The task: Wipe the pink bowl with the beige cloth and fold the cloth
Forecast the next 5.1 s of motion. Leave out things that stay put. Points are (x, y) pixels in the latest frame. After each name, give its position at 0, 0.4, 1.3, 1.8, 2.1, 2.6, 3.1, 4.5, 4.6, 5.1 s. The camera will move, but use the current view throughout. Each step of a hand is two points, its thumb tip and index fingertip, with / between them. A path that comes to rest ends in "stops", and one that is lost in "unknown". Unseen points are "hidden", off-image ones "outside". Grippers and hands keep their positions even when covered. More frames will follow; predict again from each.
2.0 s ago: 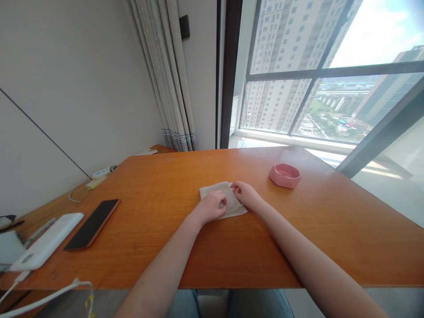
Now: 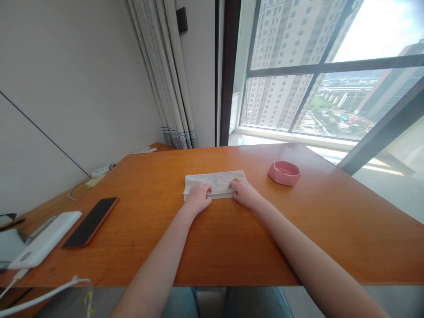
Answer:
beige cloth: (215, 185) (217, 185) (215, 189) (214, 188) (211, 187) (216, 185) (216, 187) (324, 209) stops
left hand: (206, 196)/(210, 194) (201, 192)/(206, 192) (196, 187)/(191, 181) (188, 188)/(187, 186) (185, 189)/(182, 179) (221, 192)/(224, 187) (231, 197)/(234, 192) (211, 191)/(211, 183) (213, 190)/(216, 185) (216, 196)/(221, 193)
right hand: (237, 193)/(229, 189) (238, 188)/(234, 188) (225, 190)/(231, 179) (224, 190)/(231, 175) (229, 191)/(231, 180) (232, 183)/(228, 177) (232, 181)/(229, 179) (294, 198)/(290, 192) (264, 199)/(259, 188) (215, 191)/(207, 188)

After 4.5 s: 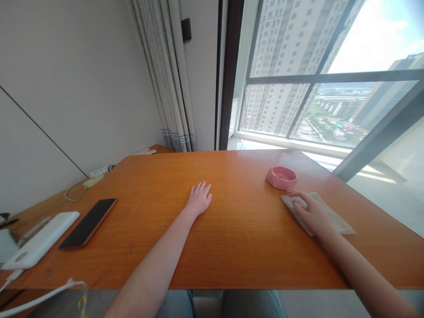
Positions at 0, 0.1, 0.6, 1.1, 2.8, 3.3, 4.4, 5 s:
pink bowl: (282, 178) (282, 178) (282, 178) (282, 178) hidden (189, 191) (142, 185) (137, 187)
beige cloth: (319, 214) (318, 215) (318, 215) (318, 215) (318, 215) (318, 215) (318, 215) (192, 213)
left hand: (210, 194)/(211, 186) (212, 193)/(216, 188) (215, 199)/(220, 196) (216, 199)/(221, 196) (218, 199)/(222, 195) (192, 203)/(187, 201) (144, 189)/(140, 181) (210, 224)/(212, 211)
right hand: (291, 202)/(287, 197) (262, 203)/(258, 191) (214, 194)/(206, 190) (215, 195)/(207, 191) unknown

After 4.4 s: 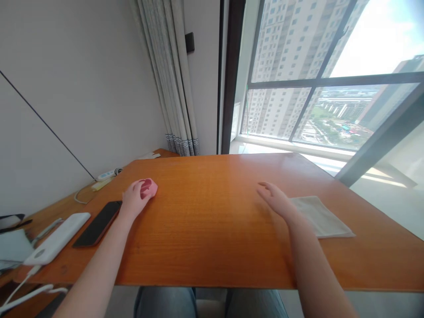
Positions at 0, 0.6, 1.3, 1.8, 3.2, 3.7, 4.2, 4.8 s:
pink bowl: (148, 188) (144, 190) (144, 190) (144, 190) (144, 190) (146, 187) (218, 187) (219, 191)
beige cloth: (319, 217) (196, 215) (133, 224) stops
left hand: (150, 192)/(147, 184) (213, 226)/(215, 213) (179, 206)/(184, 199) (217, 193)/(219, 193) (204, 183)/(205, 185) (160, 191)/(152, 188) (226, 202)/(225, 197) (137, 205)/(138, 202)
right hand: (259, 191)/(258, 185) (225, 202)/(224, 192) (226, 199)/(226, 196) (222, 196)/(217, 187) (222, 196)/(216, 191) (220, 194)/(216, 190) (226, 182)/(224, 177) (229, 188)/(221, 183)

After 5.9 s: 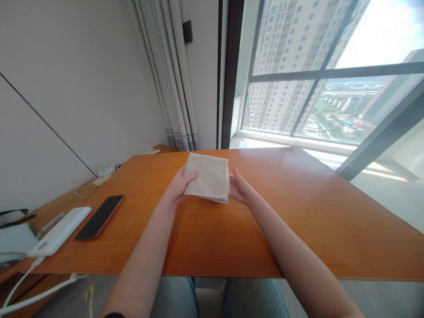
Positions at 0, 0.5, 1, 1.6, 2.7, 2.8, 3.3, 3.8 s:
pink bowl: (216, 181) (215, 178) (208, 173) (212, 174) (209, 173) stops
beige cloth: (208, 178) (220, 185) (215, 182) (220, 184) stops
left hand: (198, 174)/(196, 168) (215, 185)/(211, 176) (208, 180)/(205, 178) (213, 182)/(207, 178) (215, 182)/(203, 172) (213, 182)/(205, 174) (210, 181)/(200, 169) (210, 183)/(200, 168)
right hand: (227, 169)/(216, 174) (225, 190)/(221, 186) (210, 190)/(207, 188) (217, 190)/(213, 191) (217, 187)/(213, 188) stops

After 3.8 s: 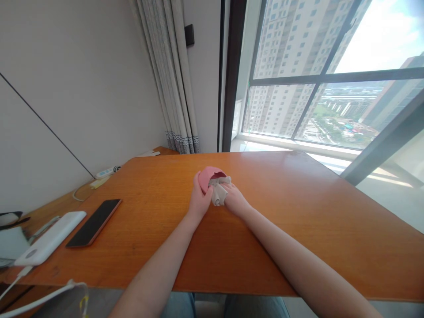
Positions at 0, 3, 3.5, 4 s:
pink bowl: (209, 176) (202, 181) (226, 199) hidden
beige cloth: (220, 190) (218, 187) (231, 182) (222, 183)
left hand: (212, 187)/(201, 172) (205, 179)/(210, 176) (217, 185)/(222, 181) unknown
right hand: (217, 194)/(213, 192) (219, 195)/(216, 180) (234, 186)/(228, 179) (221, 194)/(217, 187)

